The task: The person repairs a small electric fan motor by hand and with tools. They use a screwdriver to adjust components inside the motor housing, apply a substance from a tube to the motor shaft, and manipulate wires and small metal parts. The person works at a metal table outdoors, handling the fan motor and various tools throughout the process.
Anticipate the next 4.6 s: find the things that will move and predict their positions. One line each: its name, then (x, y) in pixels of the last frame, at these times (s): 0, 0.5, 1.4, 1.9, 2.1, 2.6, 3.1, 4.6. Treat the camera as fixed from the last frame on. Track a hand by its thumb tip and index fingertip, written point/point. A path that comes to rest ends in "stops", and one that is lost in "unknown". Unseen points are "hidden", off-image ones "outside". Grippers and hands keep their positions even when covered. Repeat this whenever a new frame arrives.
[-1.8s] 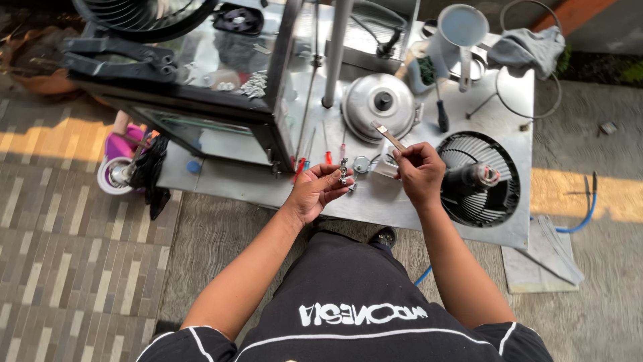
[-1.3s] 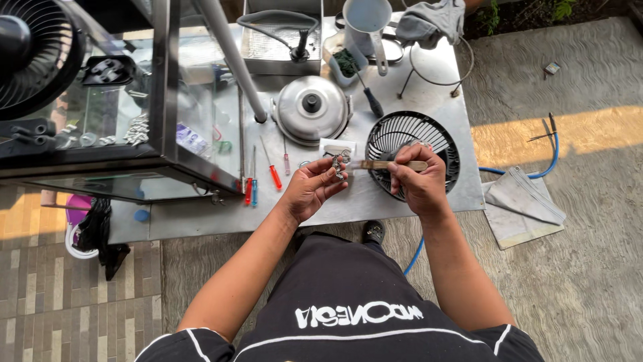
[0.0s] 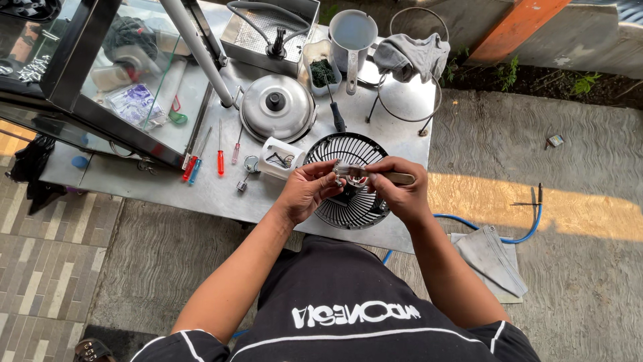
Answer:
small wooden-handled brush: (376, 175) (375, 172) (374, 168) (366, 178) (372, 164) (370, 168) (365, 173) (366, 167)
flat metal bearing bracket: (339, 177) (338, 173) (336, 167) (333, 164) (336, 166) (334, 169) stops

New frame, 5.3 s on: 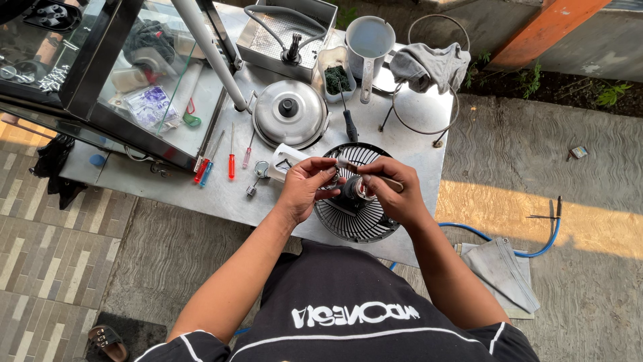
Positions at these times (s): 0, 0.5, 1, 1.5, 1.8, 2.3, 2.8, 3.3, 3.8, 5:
small wooden-handled brush: (369, 174) (360, 192) (369, 173) (368, 183) (366, 181) (367, 184) (369, 180) (368, 174) (368, 178) (364, 181)
right hand: (368, 178)/(361, 175) (361, 196)/(355, 193) (366, 178)/(358, 171) (366, 186)/(361, 183) (365, 182)/(359, 179) (364, 185)/(358, 183) (368, 182)/(361, 179) (369, 177)/(361, 172) (367, 180)/(361, 175) (363, 187)/(356, 181)

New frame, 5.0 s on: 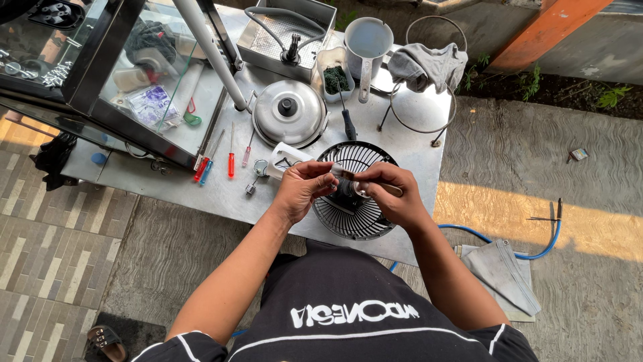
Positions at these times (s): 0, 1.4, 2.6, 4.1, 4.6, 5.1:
small wooden-handled brush: (366, 181) (364, 183) (357, 182) (276, 155) (249, 159) (230, 168)
flat metal bearing bracket: (332, 178) (323, 170) (328, 169) (227, 157) (205, 173) (206, 171)
left hand: (329, 175)/(332, 164) (325, 169)/(327, 159) (319, 165)/(329, 163) (219, 161)/(224, 160) (201, 177)/(207, 175) (202, 177)/(206, 169)
right hand: (364, 186)/(358, 180) (366, 187)/(358, 181) (356, 188)/(351, 178) (274, 159)/(273, 151) (246, 177)/(251, 158) (232, 166)/(227, 159)

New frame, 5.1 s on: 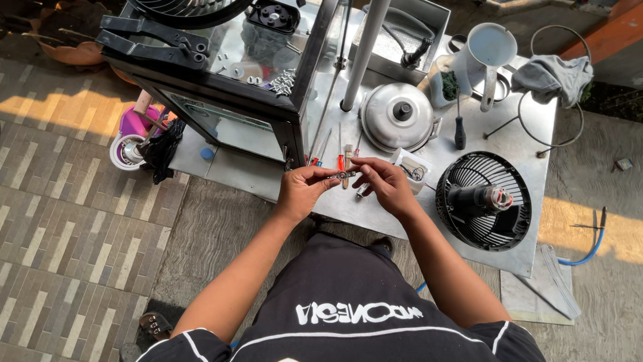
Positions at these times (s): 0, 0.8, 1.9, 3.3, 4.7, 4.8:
flat metal bearing bracket: (343, 175) (364, 116) (228, 49) (215, 16) stops
small cylindrical motor rotor with shaft: (359, 196) (359, 196) (359, 196) (359, 196) (355, 175) (355, 174)
left hand: (335, 181)/(338, 172) (306, 151)/(299, 145) (222, 55)/(216, 45) (389, 148)/(375, 143) (337, 190)/(335, 181) (345, 181)/(344, 179)
right hand: (364, 170)/(354, 162) (377, 126)/(377, 113) (246, 62)/(244, 48) (407, 143)/(412, 132) (351, 190)/(353, 177) (352, 180)/(353, 159)

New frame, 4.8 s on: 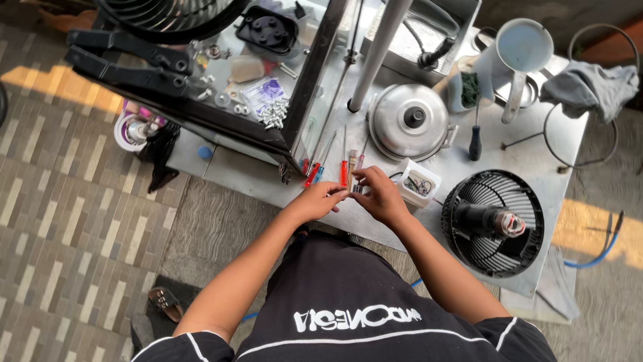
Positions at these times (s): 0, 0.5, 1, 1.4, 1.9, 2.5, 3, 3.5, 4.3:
small wooden-handled brush: (352, 169) (352, 169) (346, 171) (373, 166) (467, 203) (493, 191) (518, 181) (519, 178) (519, 193)
small cylindrical motor rotor with shaft: (357, 189) (342, 179) (344, 194) (360, 197) (443, 202) (502, 206) (489, 194) (464, 183) (458, 187)
left hand: (346, 195)/(346, 191) (339, 187)/(345, 179) (342, 205)/(343, 193) (359, 211)/(363, 194) (440, 213)/(448, 196) (484, 209)/(500, 198) (483, 207)/(496, 187) (459, 194)/(468, 172) (455, 197)/(469, 178)
right hand: (353, 196)/(356, 175) (353, 195)/(360, 177) (346, 201)/(354, 192) (377, 186)/(378, 189) (463, 200)/(451, 211) (513, 207)/(502, 219) (529, 208)/(522, 203) (554, 195)/(542, 184) (543, 193)/(544, 187)

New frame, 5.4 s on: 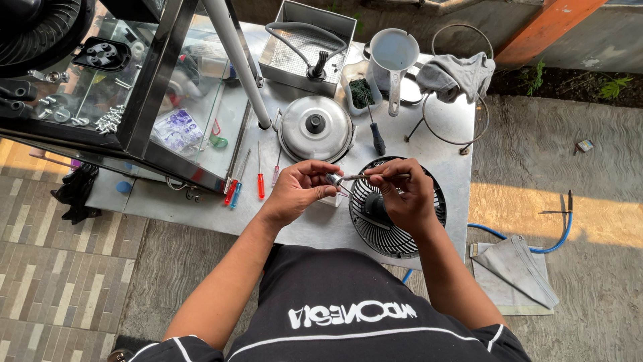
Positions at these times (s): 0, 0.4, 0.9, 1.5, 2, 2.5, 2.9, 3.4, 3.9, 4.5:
small wooden-handled brush: (372, 176) (371, 176) (367, 180) (363, 181) (362, 193) (369, 190) (365, 190) stops
left hand: (334, 189)/(337, 169) (333, 188)/(336, 167) (328, 183)/(331, 165) (327, 182)/(330, 162) (323, 177)/(327, 158) (323, 180)/(320, 166) (322, 183)/(318, 170) (335, 192)/(328, 182) (329, 188)/(323, 175) (329, 188)/(319, 177)
right hand: (376, 177)/(386, 172) (375, 177)/(386, 171) (369, 184)/(382, 170) (365, 184)/(378, 176) (357, 190)/(364, 184) (366, 187)/(362, 176) (357, 193)/(354, 185) stops

